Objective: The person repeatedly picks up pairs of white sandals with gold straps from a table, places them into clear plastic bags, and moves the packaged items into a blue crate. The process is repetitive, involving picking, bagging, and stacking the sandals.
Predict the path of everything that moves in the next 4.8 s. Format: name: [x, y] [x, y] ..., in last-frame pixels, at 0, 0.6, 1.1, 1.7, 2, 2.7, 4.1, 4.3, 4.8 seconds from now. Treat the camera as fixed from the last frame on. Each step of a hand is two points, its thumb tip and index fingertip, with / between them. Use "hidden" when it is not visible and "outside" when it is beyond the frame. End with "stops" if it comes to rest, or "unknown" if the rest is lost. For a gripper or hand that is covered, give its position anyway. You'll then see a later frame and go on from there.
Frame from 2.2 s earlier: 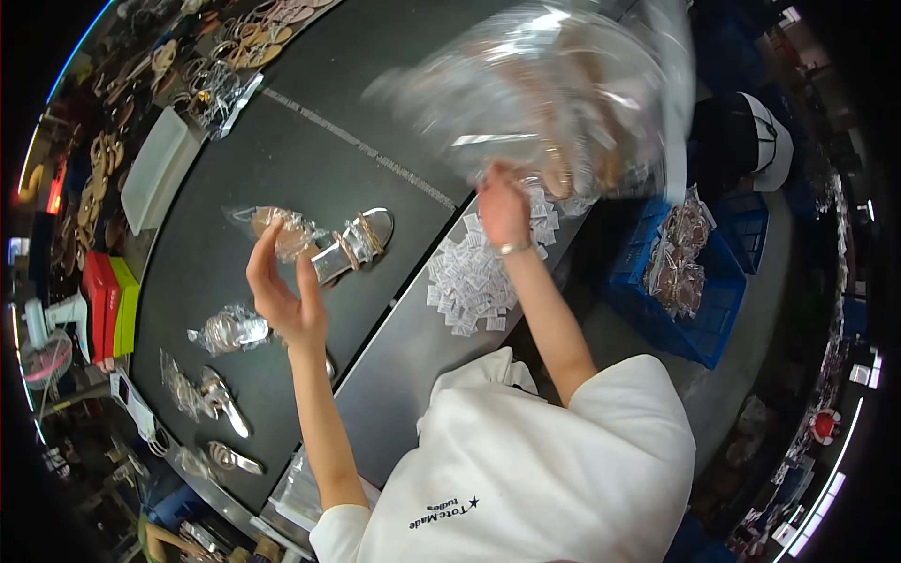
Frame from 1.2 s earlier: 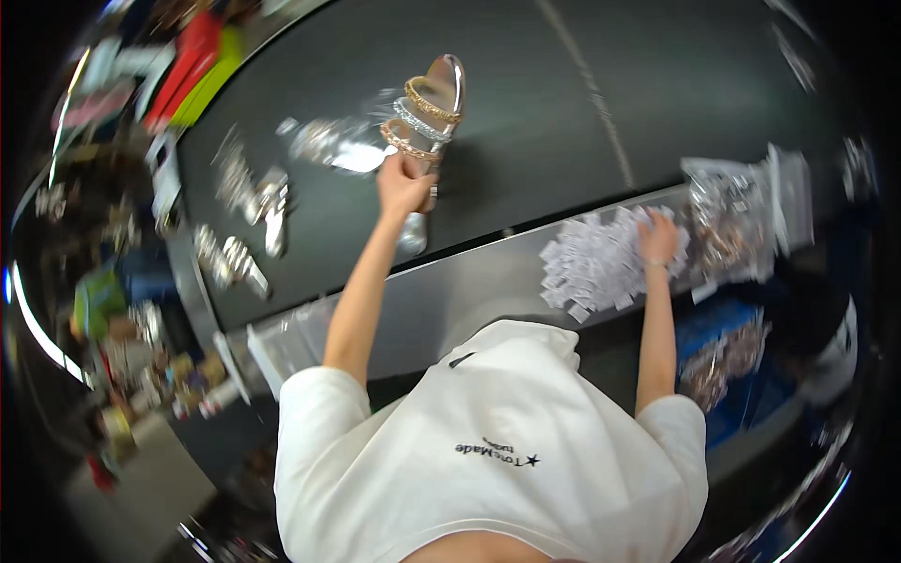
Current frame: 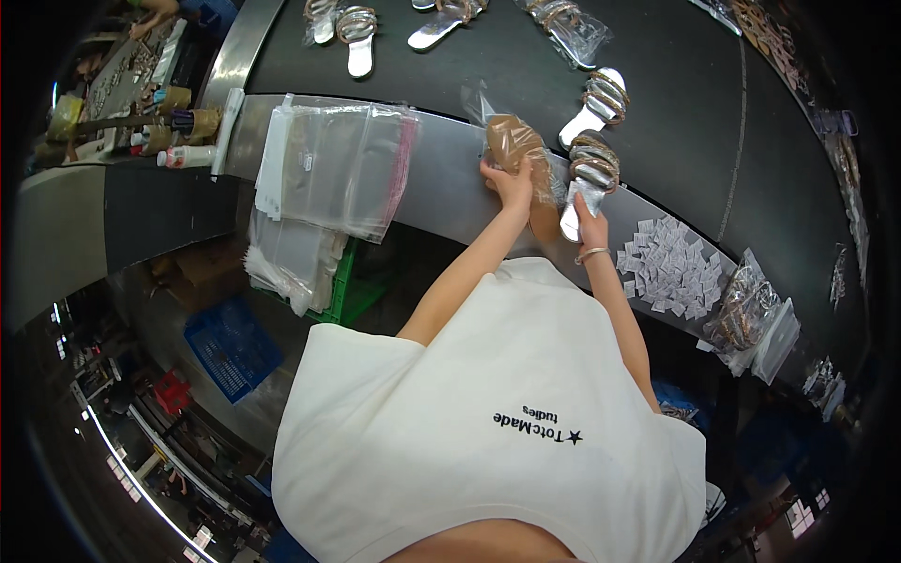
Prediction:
silver sandal with gold straps: [588, 180] [486, 104] [443, 165] [457, 169] [524, 133] [584, 138] [582, 179] [582, 193] [767, 357]
plastic-wrapped silver sandal: [521, 166] [438, 128] [429, 190] [425, 166] [474, 131] [525, 132] [525, 156] [526, 170] [750, 343]
clear plastic bag: [345, 166] [345, 166] [337, 169] [405, 149] [499, 103] [550, 143] [554, 161] [556, 174] [761, 349]
small white desiccant packet: hidden [481, 150] [459, 174] [467, 172] [534, 143] hidden hidden hidden hidden
left hand: [527, 159]/[486, 160] [430, 156]/[431, 135] [347, 158]/[347, 155] [432, 151]/[445, 132] [525, 148]/[536, 140] [539, 220]/[545, 199] [495, 177]/[496, 178] [510, 180]/[510, 189] [679, 272]/[694, 260]
right hand: [576, 196]/[574, 198] [482, 161]/[483, 153] [460, 184]/[478, 181] [475, 179]/[482, 181] [535, 155]/[532, 159] [571, 174]/[582, 172] [587, 218]/[587, 217] [593, 214]/[583, 226] [742, 373]/[745, 363]

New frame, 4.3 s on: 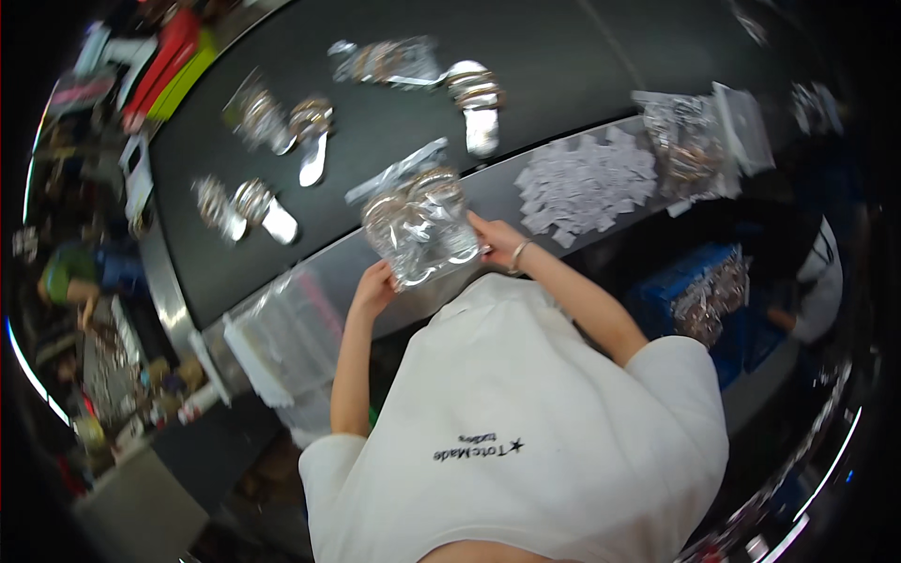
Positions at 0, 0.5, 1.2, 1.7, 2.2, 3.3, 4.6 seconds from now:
silver sandal with gold straps: [442, 215] [742, 158] [704, 139] stops
plastic-wrapped silver sandal: [396, 236] [715, 164] [677, 153] stops
silver sandal with gold straps: [476, 106] [476, 106] [495, 219] [486, 209] [486, 209] [486, 209] [308, 236]
plastic-wrapped silver sandal: [390, 62] [390, 62] [390, 62] [390, 62] [414, 59] [382, 275] [337, 248]
clear plastic bag: [415, 218] [731, 157] [691, 145] stops
small white desiccant packet: hidden hidden hidden hidden hidden [576, 160] [330, 285]
left hand: [389, 257]/[395, 263] [561, 202]/[568, 174] [512, 157]/[508, 150] [417, 79]/[417, 78] [462, 84]/[459, 70] [379, 326]/[384, 329] [313, 310]/[301, 296]
right hand: [468, 220]/[471, 234] [734, 194]/[729, 183] [651, 154]/[659, 151] [552, 158]/[559, 150] [547, 198]/[555, 200] [570, 161]/[582, 160] [333, 292]/[339, 279]

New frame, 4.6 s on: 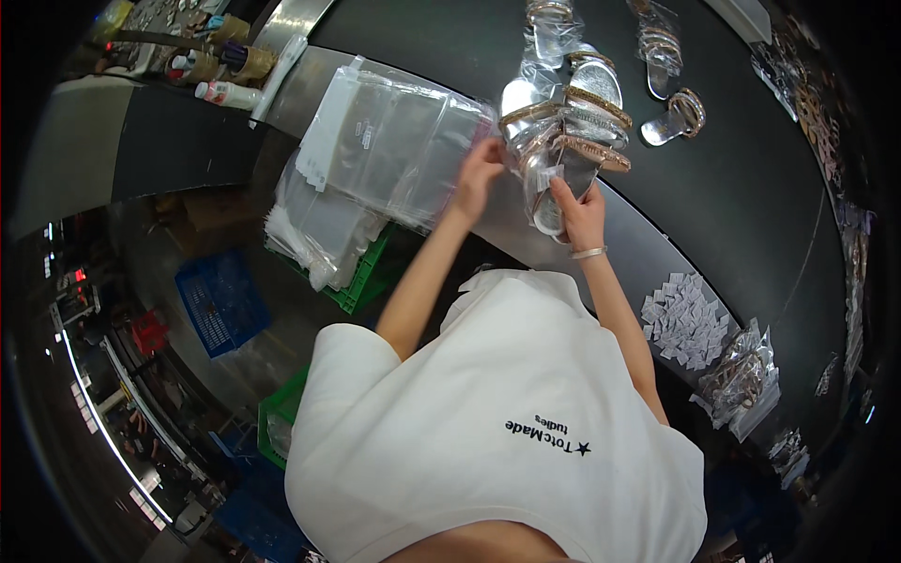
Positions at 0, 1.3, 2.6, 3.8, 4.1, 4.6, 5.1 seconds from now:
silver sandal with gold straps: [588, 134] [544, 173] [678, 163] [623, 207] [626, 199] [600, 228] [744, 342]
plastic-wrapped silver sandal: [532, 145] [502, 157] [614, 121] [579, 177] [582, 171] [556, 190] [724, 322]
clear plastic bag: [401, 144] [524, 149] [645, 149] [595, 202] [597, 192] [580, 201] [731, 326]
small white desiccant packet: [550, 177] [533, 190] hidden hidden hidden hidden hidden
left hand: [493, 165]/[495, 143] [539, 184]/[541, 182] [592, 245]/[604, 218] [510, 236]/[512, 242] [523, 242]/[537, 240] [557, 216]/[543, 219] [609, 234]/[625, 196]
right hand: [550, 186]/[558, 183] [539, 194]/[545, 186] [650, 185]/[648, 186] [598, 402]/[601, 398] [614, 297]/[610, 279] [600, 261]/[613, 253] [756, 381]/[760, 373]

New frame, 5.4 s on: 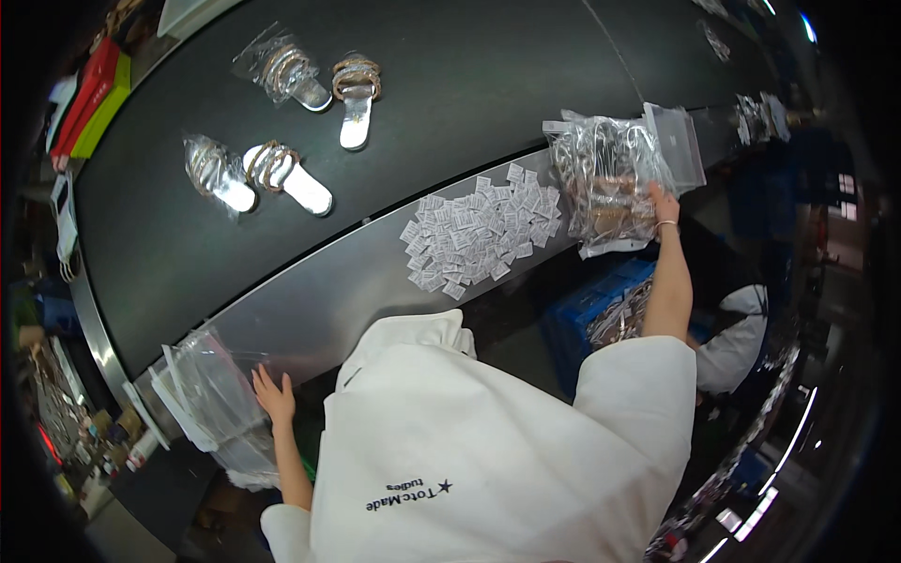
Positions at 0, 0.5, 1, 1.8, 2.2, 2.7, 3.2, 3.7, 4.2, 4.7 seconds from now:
silver sandal with gold straps: [356, 99] [356, 99] [356, 99] [333, 41] [272, 184] [279, 290] [287, 331] [267, 352] [254, 333] [228, 264]
plastic-wrapped silver sandal: [289, 72] [289, 72] [289, 72] [304, 58] [291, 264] [286, 334] [296, 352] [274, 372] [249, 352] [225, 313]
silver sandal with gold straps: [287, 176] [287, 176] [291, 175] [199, 193] stops
clear plastic bag: hidden hidden hidden [215, 386] [215, 386] [215, 386] [226, 378] [223, 398] [227, 360] [232, 277]
small white desiccant packet: hidden hidden [483, 139] [326, 58] [302, 215] [307, 309] [310, 328] [280, 350] [260, 335] [243, 276]
left hand: [281, 378]/[256, 367] [248, 280]/[223, 274] [329, 202]/[324, 175] [284, 276]/[276, 269] [288, 276]/[307, 258] [267, 353]/[260, 343] [265, 347]/[246, 344] [233, 389]/[228, 381] [288, 381]/[274, 367] [279, 384]/[292, 393]
right hand: [653, 177]/[655, 181] [553, 169]/[564, 160] [483, 143]/[486, 142] [327, 60]/[329, 56] [307, 217]/[302, 216] [310, 308]/[307, 296] [308, 326]/[313, 300] [285, 358]/[303, 343] [266, 341]/[282, 321] [248, 289]/[271, 282]

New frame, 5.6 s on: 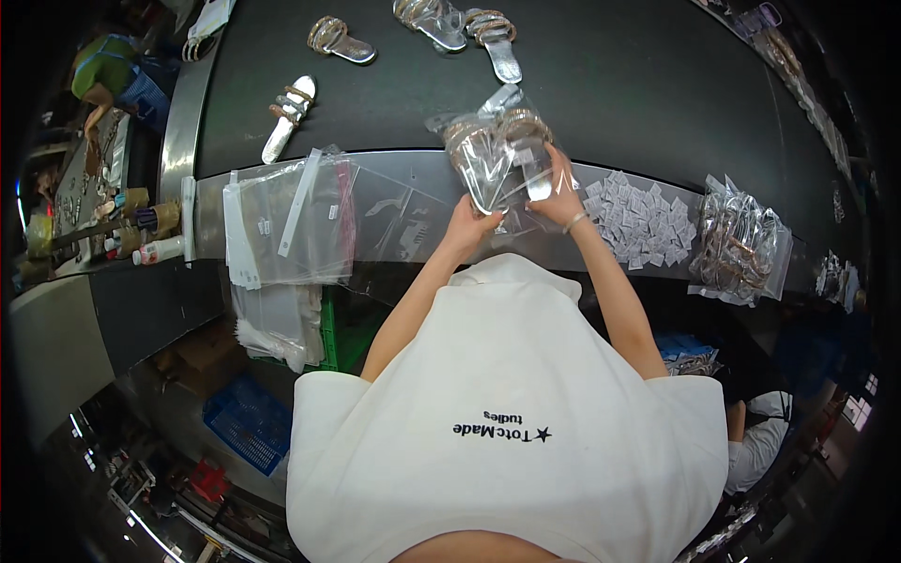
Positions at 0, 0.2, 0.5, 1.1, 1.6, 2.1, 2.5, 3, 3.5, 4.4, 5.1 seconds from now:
silver sandal with gold straps: [528, 152] [524, 145] [526, 152] [526, 152] [524, 152] [561, 175] [778, 261] [755, 249] stops
plastic-wrapped silver sandal: [476, 162] [477, 155] [477, 156] [477, 156] [474, 151] [501, 161] [756, 253] [723, 241] stops
silver sandal with gold straps: [494, 42] [494, 42] [494, 42] [494, 42] [494, 42] [494, 42] [494, 42] [494, 42] [494, 42] [590, 97] [573, 196]
plastic-wrapped silver sandal: [431, 20] [431, 20] [431, 20] [431, 20] [431, 20] [431, 20] [431, 20] [431, 20] [431, 20] [495, 54] [492, 167]
clear plastic bag: [503, 162] [498, 155] [503, 162] [500, 165] [497, 160] [529, 158] [767, 254] [739, 244] stops
left hand: [499, 212]/[487, 195] [497, 208]/[475, 197] [467, 222]/[479, 230] [459, 219]/[471, 231] [457, 220]/[464, 212] [493, 179]/[496, 192] [513, 231]/[515, 197] [396, 248]/[378, 223] [487, 60]/[463, 24] [484, 77]/[476, 59] [465, 177]/[439, 156]
right hand: [525, 193]/[545, 149] [526, 195]/[532, 171] [475, 245]/[480, 238] [514, 267]/[520, 261] [560, 227]/[551, 212] [569, 198]/[567, 200] [764, 290]/[767, 283] [772, 274]/[784, 282] [640, 201]/[649, 198] [588, 156]/[586, 152] [529, 212]/[535, 213]

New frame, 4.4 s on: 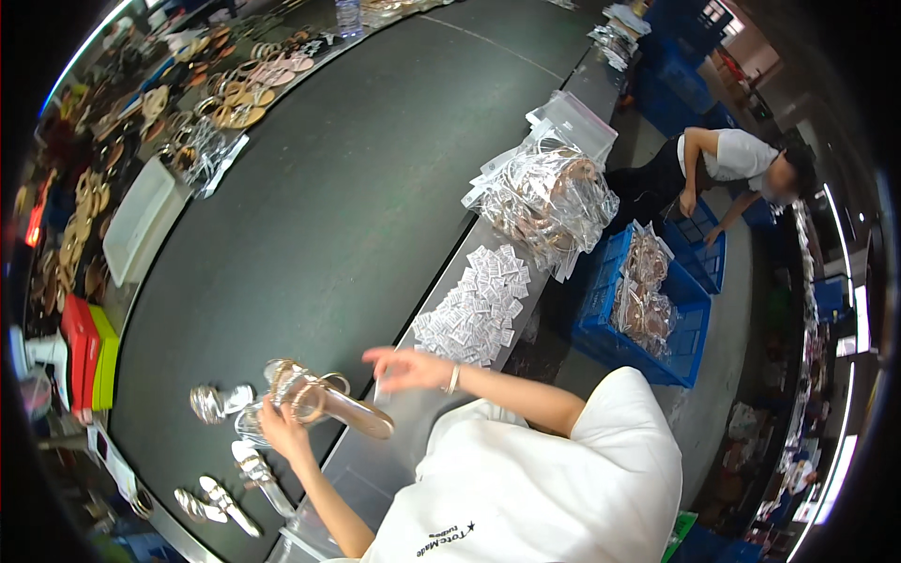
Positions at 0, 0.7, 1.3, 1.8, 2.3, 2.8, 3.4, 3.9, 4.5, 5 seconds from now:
silver sandal with gold straps: [327, 398] [404, 395] [359, 422] [384, 472] [345, 416] [314, 382] [377, 394] [374, 387] [370, 388] [387, 412]
plastic-wrapped silver sandal: [268, 422] [357, 428] [369, 458] [409, 492] [355, 447] [304, 430] [362, 429] [354, 423] [343, 422] [343, 426]
clear plastic bag: hidden [345, 529] [345, 529] [342, 528] [336, 449] [314, 422] [373, 417] [373, 416] [355, 405] [362, 418]
small white desiccant packet: hidden hidden [399, 450] [411, 472] [380, 449] [337, 410] hidden hidden hidden hidden
left hand: [284, 403]/[267, 395] [362, 444]/[336, 453] [366, 496]/[353, 494] [348, 511]/[345, 508] [380, 463]/[373, 452] [400, 470]/[396, 448] [402, 444]/[400, 434] [399, 465]/[412, 457] [382, 468]/[382, 463] [349, 446]/[350, 463]
right hand: [383, 386]/[380, 378] [415, 417]/[420, 403] [400, 454]/[393, 442] [409, 471]/[413, 458] [382, 429]/[384, 420] [339, 413]/[344, 411] [407, 416]/[394, 383] [433, 460]/[433, 453] [430, 403]/[427, 403] [402, 428]/[387, 388]

